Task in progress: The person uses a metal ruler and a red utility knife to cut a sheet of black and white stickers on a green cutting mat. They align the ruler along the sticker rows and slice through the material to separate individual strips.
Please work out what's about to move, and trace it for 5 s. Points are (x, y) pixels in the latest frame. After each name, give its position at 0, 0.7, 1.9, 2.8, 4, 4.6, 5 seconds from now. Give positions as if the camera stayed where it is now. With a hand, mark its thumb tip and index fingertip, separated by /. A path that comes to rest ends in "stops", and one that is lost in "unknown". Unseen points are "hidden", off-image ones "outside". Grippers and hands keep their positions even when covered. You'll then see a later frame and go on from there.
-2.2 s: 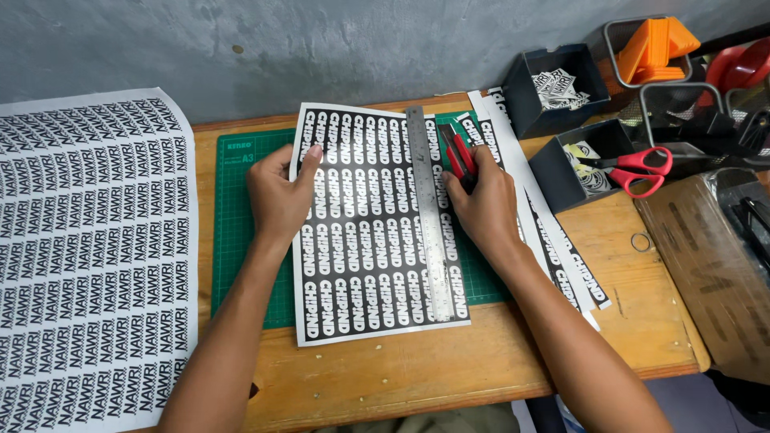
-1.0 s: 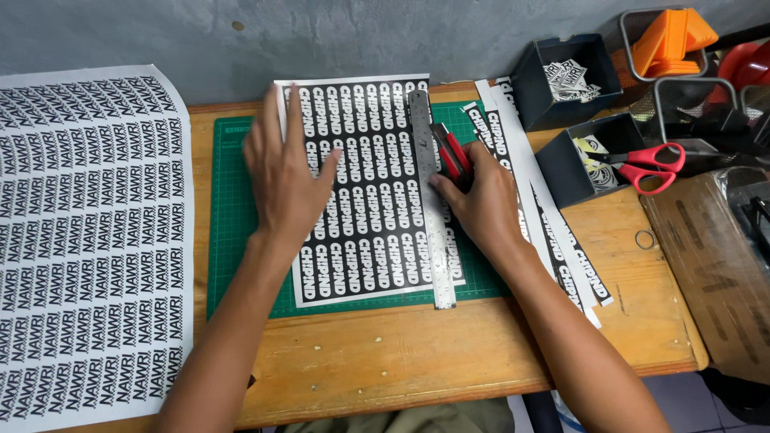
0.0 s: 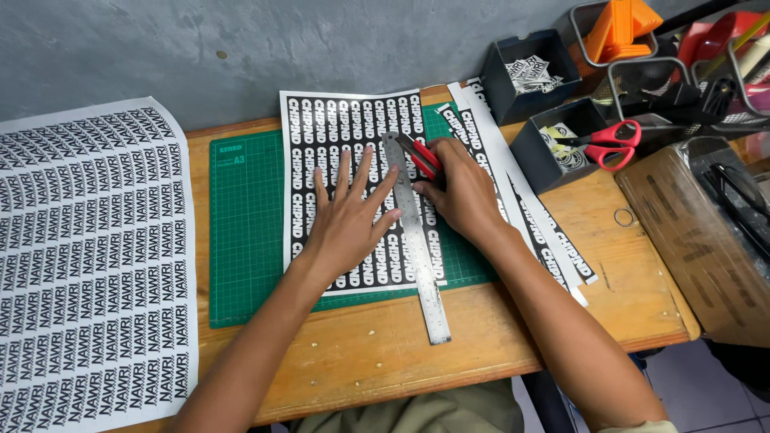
black and white CHIPND sticker sheet: (359, 192) (356, 199) (357, 194) (353, 166) stops
red utility knife: (426, 161) (421, 166) (419, 164) (434, 162) (430, 179) stops
left hand: (399, 209)/(397, 171) (430, 245)/(400, 182) (275, 116)/(281, 116) (426, 239)/(407, 183) (436, 258)/(414, 196) stops
right hand: (418, 189)/(432, 164) (416, 189)/(422, 155) (416, 188)/(423, 160) (430, 198)/(436, 166) (428, 206)/(430, 171) (429, 205)/(434, 178) (427, 205)/(434, 180)

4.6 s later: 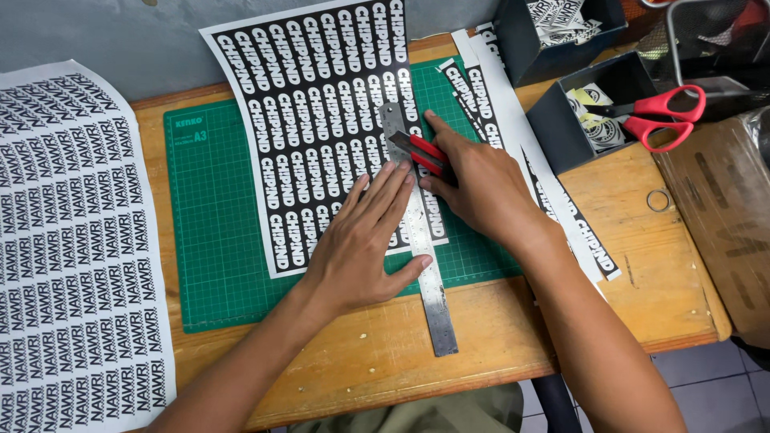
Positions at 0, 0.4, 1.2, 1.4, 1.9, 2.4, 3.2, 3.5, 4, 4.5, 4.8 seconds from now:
red utility knife: (428, 156) (429, 157) (429, 157) (429, 157) (428, 157) (431, 142) (453, 246) stops
right hand: (429, 187)/(436, 153) (427, 188)/(435, 157) (428, 188)/(435, 157) (430, 188)/(437, 157) (428, 188)/(435, 157) (427, 175)/(439, 144) (462, 268)/(448, 218) (466, 278)/(452, 224) (464, 266)/(449, 228) stops

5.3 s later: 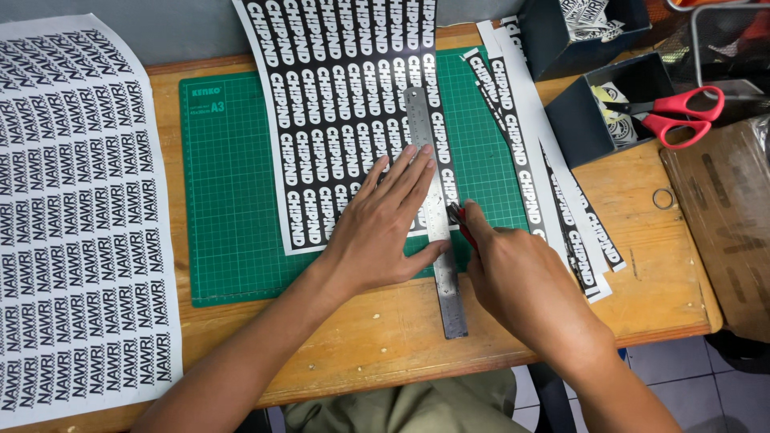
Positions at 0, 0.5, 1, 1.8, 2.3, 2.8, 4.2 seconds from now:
black and white CHIPND sticker sheet: (357, 124) (357, 124) (357, 124) (357, 124) (358, 123) (354, 165) (363, 193)
metal ruler: (434, 210) (435, 210) (434, 210) (434, 211) (428, 209) (432, 236) (437, 252)
red utility knife: (467, 232) (467, 231) (464, 230) (463, 260) (479, 124) (477, 111) (477, 116)
left hand: (453, 243)/(438, 160) (451, 244)/(437, 161) (450, 242)/(437, 162) (448, 243)/(435, 161) (436, 228)/(410, 148) (429, 228)/(403, 178) (427, 234)/(406, 167)
right hand: (483, 251)/(467, 215) (482, 255)/(466, 216) (481, 261)/(467, 224) (468, 282)/(468, 234) (478, 137)/(486, 101) (456, 144)/(458, 108) (448, 153)/(463, 91)

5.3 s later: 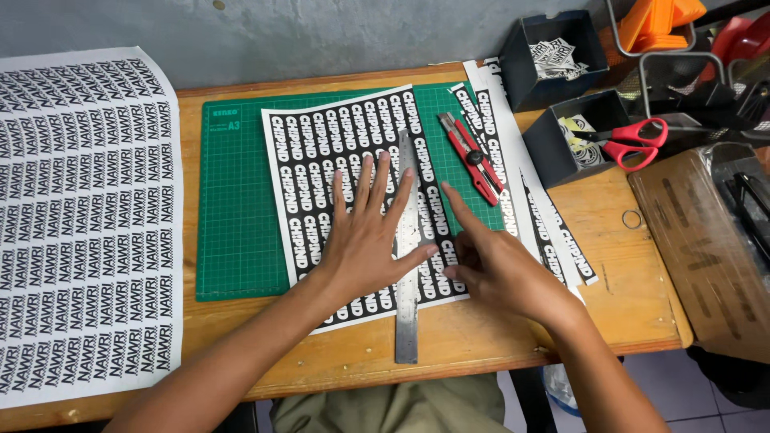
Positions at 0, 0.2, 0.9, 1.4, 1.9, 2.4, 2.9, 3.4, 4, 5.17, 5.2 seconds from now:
black and white CHIPND sticker sheet: (359, 204) (358, 205) (362, 225) stops
metal ruler: (408, 244) (405, 245) (412, 226) (415, 198) (416, 194) (417, 191) (416, 192) (415, 191) (413, 194) (406, 198) (406, 198)
red utility knife: (472, 158) (472, 158) (472, 158) (472, 158) (459, 138) (467, 109) (449, 120) (422, 127) (440, 134) (461, 143) (461, 143)
cut CHIPND sticker strip: (436, 192) (436, 192) (435, 218) stops
left hand: (438, 249)/(410, 170) (437, 248)/(409, 170) (415, 206)/(402, 154) (415, 178)/(405, 128) (412, 176)/(405, 125) (417, 177)/(405, 124) (418, 175)/(406, 123) (415, 179)/(405, 123) (412, 178)/(401, 128) (420, 193)/(411, 144) (420, 193)/(412, 144)
right hand: (448, 277)/(447, 190) (455, 271)/(445, 190) (434, 199)/(445, 139) (433, 195)/(447, 138) (456, 154)/(468, 131) (465, 132)/(478, 101) (450, 145)/(459, 103) (429, 144)/(430, 108) (444, 155)/(452, 118) (442, 138)/(415, 73) (442, 139)/(415, 74)

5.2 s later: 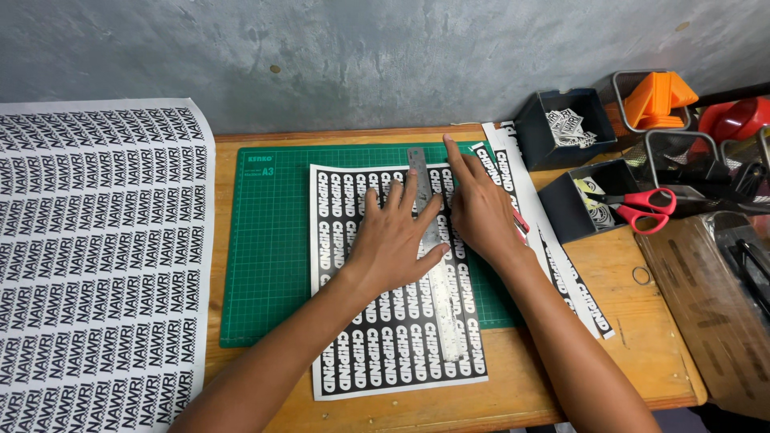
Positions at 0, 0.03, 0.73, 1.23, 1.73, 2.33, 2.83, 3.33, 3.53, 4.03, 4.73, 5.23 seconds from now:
cut CHIPND sticker strip: (463, 266) (463, 266) (463, 266) (465, 265) (466, 264) (464, 266) (467, 270) (447, 268) (451, 270) (556, 218) (558, 225) hidden
left hand: (447, 245)/(438, 198) (447, 245)/(438, 198) (447, 245)/(432, 186) (449, 236)/(434, 172) (445, 235)/(435, 175) (440, 236)/(433, 175) (433, 221)/(436, 172) (422, 181)/(421, 188) (420, 179)/(424, 192) (427, 239)/(421, 207) (461, 255)/(449, 193) (463, 257)/(447, 194)
right hand: (466, 194)/(446, 136) (466, 194)/(446, 136) (452, 189)/(470, 122) (453, 186)/(474, 133) (455, 186)/(482, 131) (455, 175)/(484, 122) (458, 192)/(481, 135) (434, 201)/(446, 150) (438, 206)/(436, 178) (573, 142)/(581, 123) (568, 161)/(551, 117) (509, 189)/(498, 158)

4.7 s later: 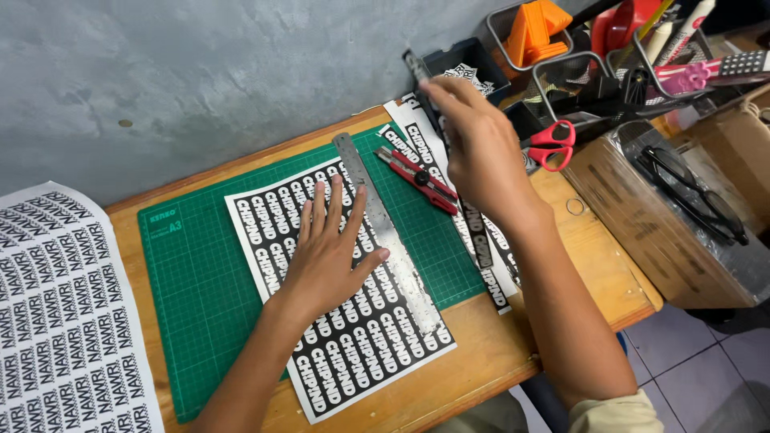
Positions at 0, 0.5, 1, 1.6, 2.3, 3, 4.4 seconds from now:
black and white CHIPND sticker sheet: (337, 279) (337, 279) (337, 279) (340, 273) (338, 260) (335, 256) (332, 256)
metal ruler: (385, 232) (385, 232) (381, 233) (379, 230) (383, 214) (384, 213) (384, 220)
red utility knife: (420, 178) (420, 178) (386, 154) (378, 165) stops
left hand: (390, 249)/(362, 189) (393, 250)/(361, 191) (396, 258)/(350, 196) (386, 258)/(349, 191) (381, 242)/(343, 178) (379, 236)/(343, 176) (374, 233)/(348, 181)
right hand: (454, 125)/(420, 87) (422, 164)/(400, 137) (391, 173)/(394, 149) (373, 182)/(384, 155) (368, 178)/(379, 150) stops

